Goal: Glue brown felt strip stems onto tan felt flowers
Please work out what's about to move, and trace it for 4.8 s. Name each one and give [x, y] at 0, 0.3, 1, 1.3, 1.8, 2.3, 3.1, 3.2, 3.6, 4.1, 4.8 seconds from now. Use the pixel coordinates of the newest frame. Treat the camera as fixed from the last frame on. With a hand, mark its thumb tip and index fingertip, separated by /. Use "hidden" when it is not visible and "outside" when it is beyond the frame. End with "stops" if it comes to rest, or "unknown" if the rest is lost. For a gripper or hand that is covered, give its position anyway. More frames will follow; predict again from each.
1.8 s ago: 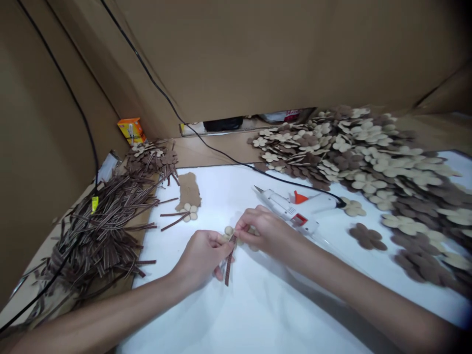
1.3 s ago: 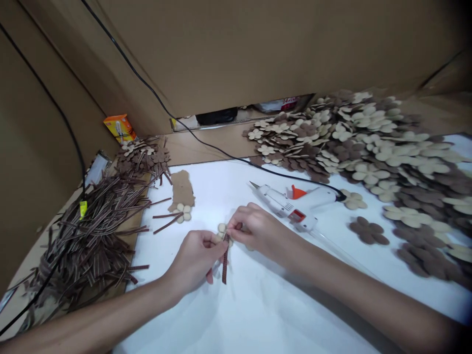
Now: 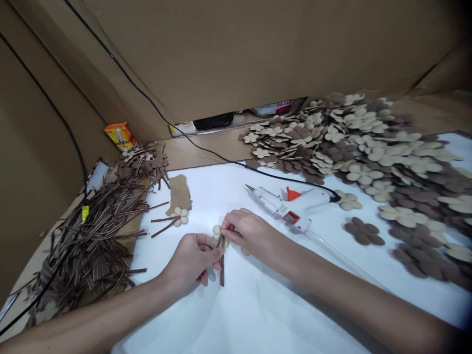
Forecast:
left hand: [227, 247]/[220, 255] [227, 248]/[219, 254] [224, 251]/[219, 258] [223, 251]/[219, 258] [224, 249]/[220, 257] [224, 248]/[221, 258] [223, 250]/[220, 257] [223, 250]/[220, 256] [224, 250]/[220, 258] [221, 254]/[221, 258] [213, 237]/[207, 236]
right hand: [225, 229]/[225, 237] [224, 229]/[224, 235] [226, 232]/[226, 237] [227, 231]/[226, 237] [229, 225]/[224, 215] [219, 213]/[230, 228] [228, 245]/[245, 267] [238, 244]/[258, 256] [234, 261]/[270, 292] [221, 229]/[225, 227] [223, 230]/[212, 224]

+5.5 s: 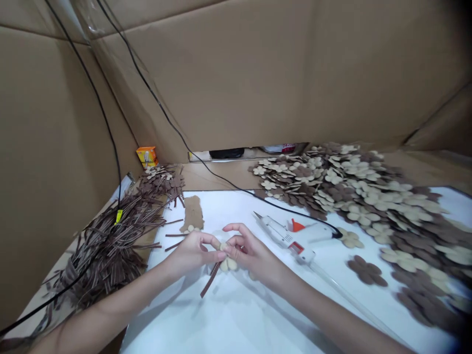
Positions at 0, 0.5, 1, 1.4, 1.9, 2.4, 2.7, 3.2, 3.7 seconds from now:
tan felt flower: [226, 258] [222, 247] [222, 251] [221, 255] [215, 249] [215, 250] [216, 248] [220, 250] [220, 258]
brown felt strip: [210, 279] [219, 276] [217, 275] [219, 280] [211, 281] [209, 283] [213, 280] [219, 280] [221, 294]
left hand: [232, 255]/[224, 258] [224, 245]/[225, 251] [223, 249]/[221, 255] [222, 252]/[220, 260] [217, 246]/[217, 257] [216, 249]/[216, 257] [218, 246]/[218, 257] [219, 251]/[217, 258] [219, 263]/[220, 265]
right hand: [223, 241]/[224, 233] [227, 238]/[225, 229] [232, 248]/[250, 268] [265, 211]/[277, 240] [219, 249]/[226, 260] [217, 250]/[232, 270] [218, 249]/[230, 265] [222, 249]/[232, 264] [220, 256]/[235, 275]

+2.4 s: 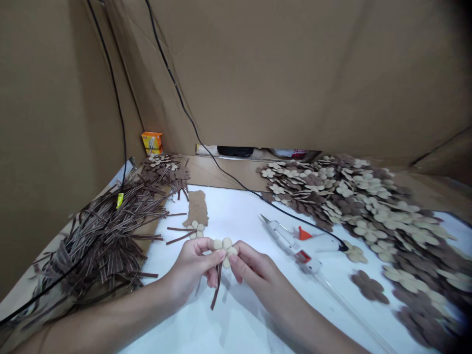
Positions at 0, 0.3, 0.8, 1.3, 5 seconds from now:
tan felt flower: [225, 251] [227, 249] [231, 251] [231, 260] [223, 239]
brown felt strip: [218, 285] [222, 282] [229, 283] [232, 299] [227, 254]
left hand: [228, 250]/[224, 257] [230, 247]/[226, 258] [231, 253]/[226, 259] [232, 266]/[230, 267] [220, 237]/[219, 246]

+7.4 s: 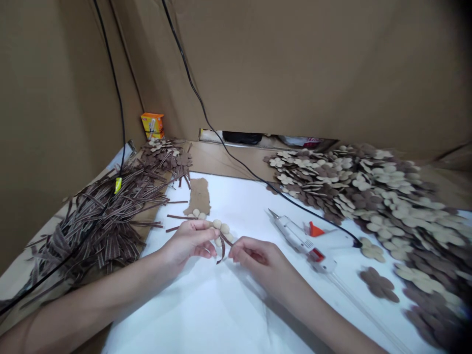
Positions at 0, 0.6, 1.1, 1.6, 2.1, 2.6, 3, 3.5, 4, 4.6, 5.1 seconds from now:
tan felt flower: [222, 232] [227, 233] [229, 241] [226, 244] [217, 240] [226, 248] [227, 244] stops
brown felt strip: [223, 249] [227, 246] [235, 259] [235, 262] [225, 258] [233, 269] [233, 253] [233, 263] stops
brown felt strip: [231, 245] [237, 248] [245, 260] [254, 275] [240, 257] [235, 255] [245, 265] [250, 274] [253, 270] [253, 271] [248, 269]
left hand: [224, 232]/[222, 235] [227, 231]/[226, 236] [227, 245]/[224, 244] [226, 248]/[222, 246] [221, 244]/[218, 242] [234, 250]/[224, 249] [235, 244]/[225, 244] [236, 252]/[223, 249] [232, 245]/[224, 246] [223, 238]/[226, 249] [232, 248]/[226, 253]
right hand: [235, 251]/[232, 262] [233, 240]/[233, 249] [234, 245]/[239, 255] [233, 246]/[239, 256] [314, 198]/[333, 225] [229, 254]/[235, 268] [235, 255]/[241, 267] [233, 250]/[238, 267] [235, 247]/[244, 265] [236, 245]/[242, 264] [235, 250]/[242, 268]

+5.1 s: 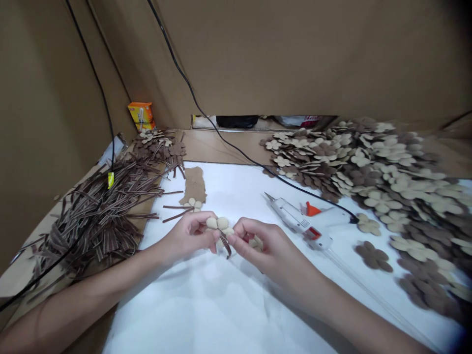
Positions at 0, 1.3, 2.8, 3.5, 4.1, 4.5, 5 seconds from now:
left hand: [225, 233]/[221, 238] [224, 234]/[220, 240] [225, 232]/[221, 239] [223, 231]/[219, 241] [223, 231]/[219, 242] [218, 222]/[219, 242] [221, 223]/[221, 242]

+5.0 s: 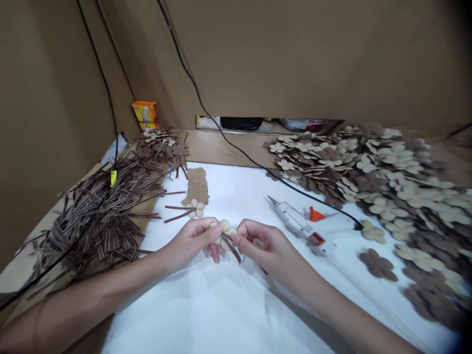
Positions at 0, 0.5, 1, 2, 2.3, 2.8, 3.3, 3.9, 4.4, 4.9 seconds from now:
left hand: [224, 225]/[223, 245] [225, 228]/[221, 245] [223, 228]/[219, 248] [224, 226]/[225, 244] [220, 220]/[224, 241] [227, 231]/[218, 242] [228, 239]/[220, 245] [228, 239]/[221, 245] [228, 233]/[220, 243] [224, 222]/[221, 236]
right hand: [231, 232]/[242, 250] [229, 233]/[241, 251] [228, 238]/[240, 254] [232, 248]/[235, 261] [231, 240]/[242, 255] [230, 236]/[238, 251] [229, 237]/[239, 254] [229, 237]/[237, 253] [229, 235]/[240, 251] [230, 230]/[240, 247]

